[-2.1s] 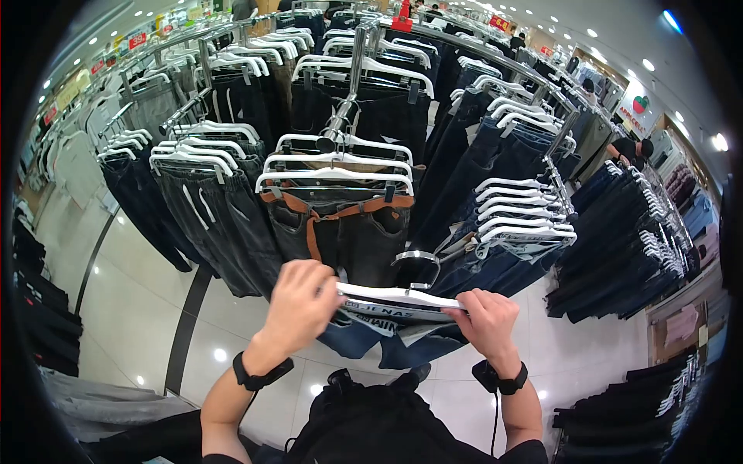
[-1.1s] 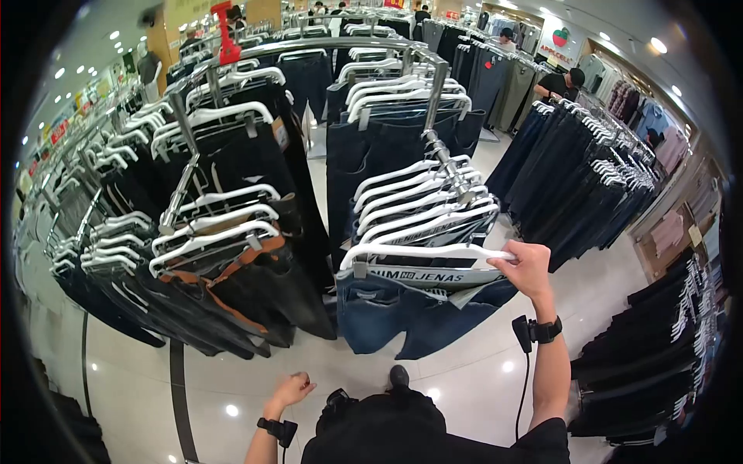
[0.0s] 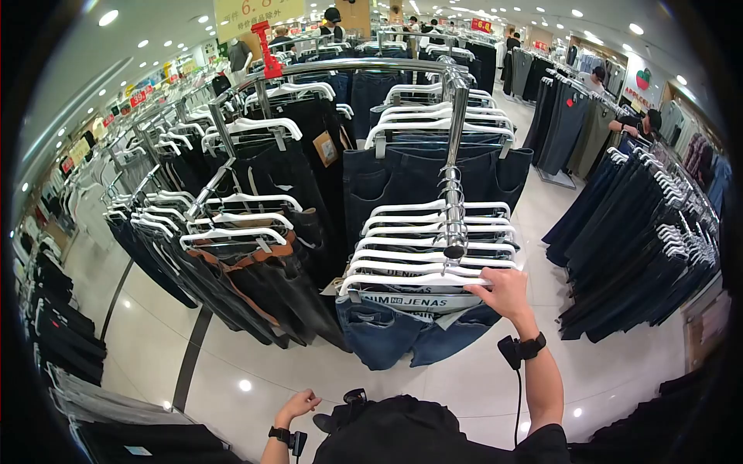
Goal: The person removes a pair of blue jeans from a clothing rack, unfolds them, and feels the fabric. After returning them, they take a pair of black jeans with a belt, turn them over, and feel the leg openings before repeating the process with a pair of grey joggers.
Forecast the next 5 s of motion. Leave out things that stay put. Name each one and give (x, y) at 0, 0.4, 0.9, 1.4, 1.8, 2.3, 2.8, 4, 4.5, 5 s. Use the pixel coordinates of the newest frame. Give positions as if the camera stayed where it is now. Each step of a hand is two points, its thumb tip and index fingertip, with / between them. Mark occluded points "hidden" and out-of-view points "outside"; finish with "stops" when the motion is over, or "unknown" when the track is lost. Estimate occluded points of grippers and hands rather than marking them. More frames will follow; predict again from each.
left hand: (321, 399)/(314, 402) (327, 395)/(319, 397) (305, 416)/(300, 422) (277, 430)/(275, 435) (266, 426)/(264, 431) (254, 446)/(254, 451) (255, 426)/(255, 431) (238, 394)/(239, 401) (207, 371)/(207, 378) (205, 355)/(203, 359)
right hand: (466, 287)/(485, 284) (470, 289)/(487, 285) (472, 290)/(481, 279) (394, 333)/(400, 335) (362, 380)/(370, 376) (373, 422)/(382, 422) (351, 393)/(361, 392) (356, 361)/(363, 364) (307, 343)/(312, 343) (209, 239)/(207, 225)

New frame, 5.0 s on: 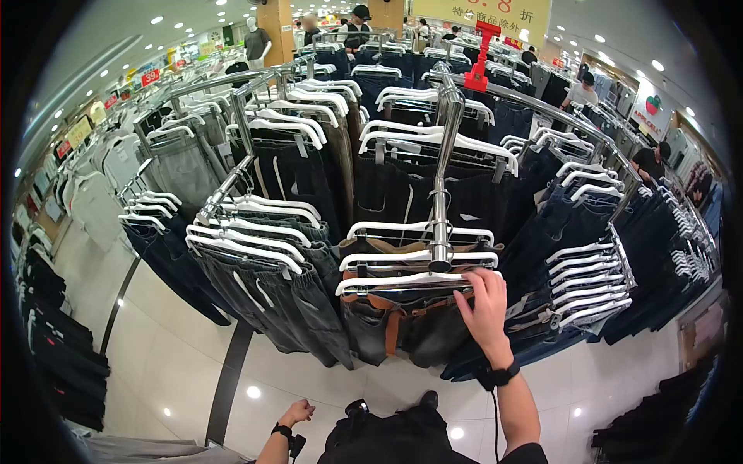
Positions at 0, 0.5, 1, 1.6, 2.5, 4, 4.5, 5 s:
black jeans with orange belt on hanger: (409, 327) (416, 325) (431, 339) (416, 326) (396, 286) (436, 214) (420, 236) (369, 293)
left hand: (314, 408)/(309, 411) (312, 406)/(307, 410) (323, 360)/(314, 354) (309, 323)/(299, 316) (296, 366)/(294, 338) (263, 424)/(265, 426) (264, 404)/(267, 412) (244, 384)/(252, 378)
right hand: (459, 293)/(468, 277) (442, 286)/(457, 284) (473, 306)/(492, 303) (470, 267)/(492, 266) (452, 189)/(484, 182) (527, 15)/(559, 43) (484, 48)/(516, 50) (342, 183)/(392, 174)

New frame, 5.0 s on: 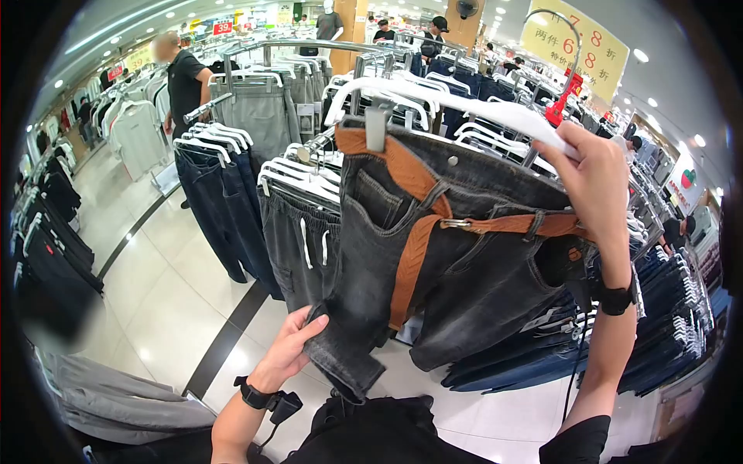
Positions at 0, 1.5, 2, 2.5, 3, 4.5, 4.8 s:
black jeans with orange belt on hanger: (447, 261) (363, 336) (363, 334) (364, 328) (360, 325) stops
left hand: (326, 316)/(333, 312) (351, 294)/(342, 279) (334, 308)/(335, 288) (314, 292)/(314, 289) (306, 278)/(327, 278) (304, 297)/(290, 301) (302, 298)/(287, 303)
right hand: (540, 142)/(559, 149) (361, 285)/(363, 280) (366, 278)/(372, 274) (363, 277)/(369, 275) (369, 270)/(376, 269) (375, 274)/(379, 276) (371, 276)/(376, 276)

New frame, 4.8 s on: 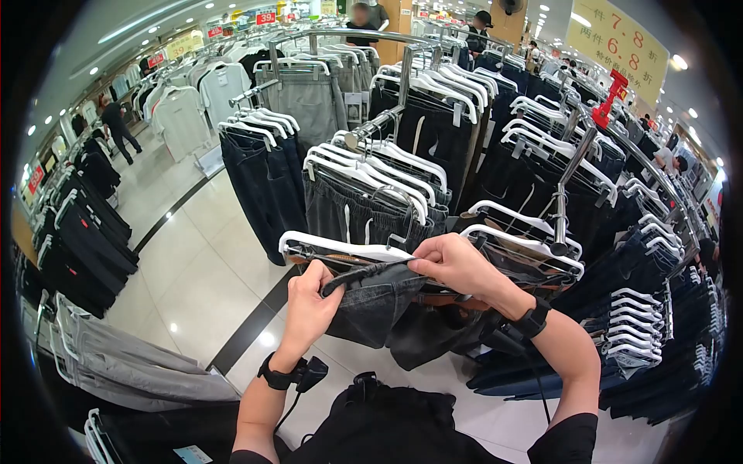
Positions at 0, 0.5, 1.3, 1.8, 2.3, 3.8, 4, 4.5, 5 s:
black jeans with orange belt on hanger: (392, 313) (391, 315) (412, 280) (439, 281) (448, 303) (400, 287) (399, 283) (371, 275) (382, 293)
left hand: (340, 282)/(325, 286) (353, 288)/(332, 296) (315, 296)/(302, 315) (320, 261)/(300, 239) (390, 192)/(371, 173) (366, 162)/(329, 123) (326, 129)/(296, 100) (250, 138)/(222, 130) (304, 213)/(263, 207)
right hand: (412, 266)/(417, 266) (409, 263)/(413, 262) (455, 208)/(461, 210) (448, 189)/(458, 185) (476, 209)/(481, 176) (464, 375)/(472, 372) (477, 392)/(484, 390) (507, 426)/(513, 426) (504, 374)/(502, 375)

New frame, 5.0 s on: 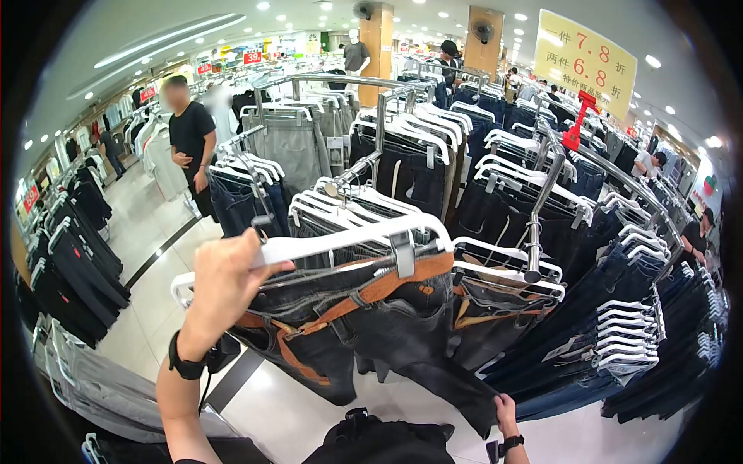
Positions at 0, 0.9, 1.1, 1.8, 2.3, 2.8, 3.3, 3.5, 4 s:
black jeans with orange belt on hanger: (366, 331) (383, 333) (388, 340) (364, 342) (372, 348) (380, 356) (382, 358) stops
left hand: (287, 264)/(251, 259) (338, 288)/(308, 282) (347, 288)/(316, 280) (373, 306)/(352, 285) (356, 320)/(355, 304) (369, 325)/(362, 310) (373, 326)/(366, 312) (373, 328)/(365, 313) (375, 313)/(368, 299)
right hand: (495, 399)/(494, 400) (461, 369)/(458, 360) (462, 356)/(476, 359) (398, 311)/(395, 313) (423, 343)/(410, 328) (427, 343)/(426, 340) (432, 361)/(421, 351) (442, 357)/(437, 341) (433, 319)/(445, 314)

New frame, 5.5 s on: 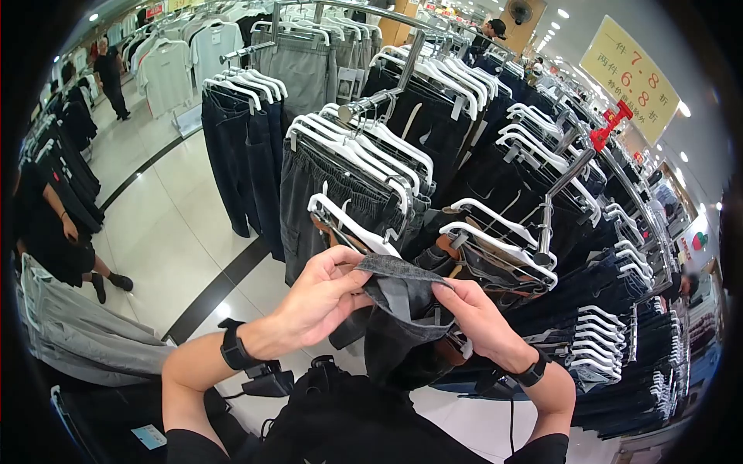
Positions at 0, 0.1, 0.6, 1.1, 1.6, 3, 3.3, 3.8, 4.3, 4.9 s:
black jeans with orange belt on hanger: (401, 331) (400, 333) (385, 333) (388, 327) (386, 318) (420, 327) (430, 334) (451, 335) (480, 315) (484, 303)
left hand: (365, 267)/(371, 260) (366, 269)/(372, 262) (363, 248)/(382, 264) (351, 243)/(380, 258) (338, 239)/(362, 255) (374, 364)/(355, 352) (407, 271)/(399, 239) (421, 270)/(416, 260) (448, 243)/(434, 233) (478, 222)/(470, 212)
right hand: (431, 282)/(412, 296) (429, 288)/(409, 302) (409, 301)/(404, 320) (427, 303)/(432, 326) (437, 302)/(430, 322) (454, 336)/(463, 335) (462, 357)/(473, 351) (497, 363)/(502, 353) (518, 376)/(522, 370) (512, 363)/(514, 357)

